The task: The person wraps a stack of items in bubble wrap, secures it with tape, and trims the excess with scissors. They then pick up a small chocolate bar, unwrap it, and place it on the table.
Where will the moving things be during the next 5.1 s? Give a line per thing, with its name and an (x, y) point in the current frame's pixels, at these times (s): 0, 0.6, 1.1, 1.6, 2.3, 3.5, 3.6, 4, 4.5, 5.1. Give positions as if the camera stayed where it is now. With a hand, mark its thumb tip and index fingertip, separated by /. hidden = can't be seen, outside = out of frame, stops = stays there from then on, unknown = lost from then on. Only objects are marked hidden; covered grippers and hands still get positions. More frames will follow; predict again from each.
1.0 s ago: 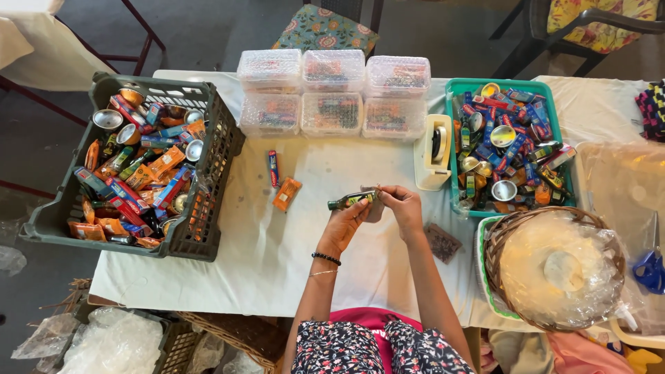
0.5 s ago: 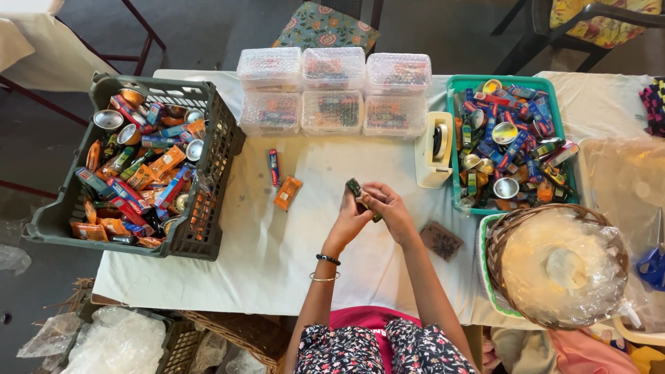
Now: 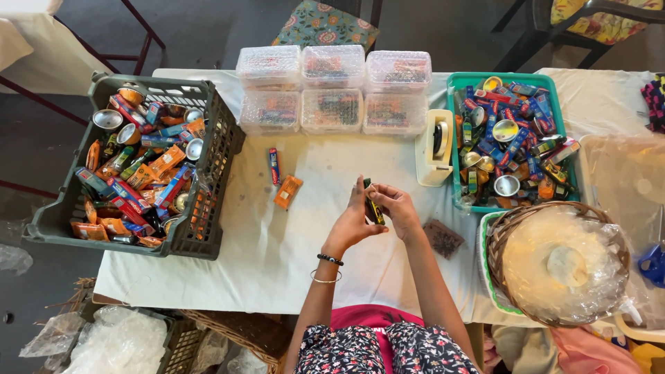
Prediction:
small dark green miniature bottle: (373, 206) (384, 215) (371, 200) (371, 206) (388, 207) hidden hidden hidden (364, 224) (353, 215)
small brown piece of sandpaper: (374, 195) (383, 198) (374, 192) (367, 196) (400, 188) (375, 207) (368, 207) (370, 221) (365, 215) (364, 211)
left hand: (386, 227)/(356, 173) (394, 238)/(375, 188) (388, 224)/(361, 187) (390, 225)/(358, 186) (403, 226)/(370, 176) (397, 236)/(366, 189) (390, 232)/(358, 190) (386, 238)/(357, 197) (381, 234)/(350, 188) (362, 230)/(354, 206)
right hand: (373, 193)/(370, 189) (374, 200)/(372, 201) (375, 186)/(376, 175) (374, 209)/(366, 187) (392, 188)/(398, 180) (364, 211)/(366, 201) (362, 215)/(367, 206) (367, 231)/(369, 233) (364, 224)/(361, 231) (359, 215)/(361, 216)

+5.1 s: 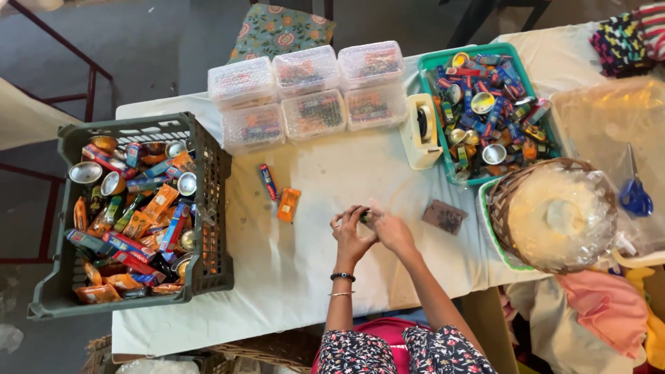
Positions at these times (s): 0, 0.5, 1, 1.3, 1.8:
small dark green miniature bottle: (367, 217) (383, 202) (373, 184) (379, 183) (373, 200)
small brown piece of sandpaper: (374, 210) (388, 183) (382, 161) (394, 160) (384, 185)
left hand: (379, 230)/(366, 208) (390, 208)/(383, 193) (380, 183)/(377, 179) (372, 182)/(380, 185) (365, 188)/(371, 189)
right hand: (371, 216)/(371, 216) (393, 191)/(396, 192) (372, 161)/(380, 164) (383, 158)/(383, 165) (394, 181)/(386, 191)

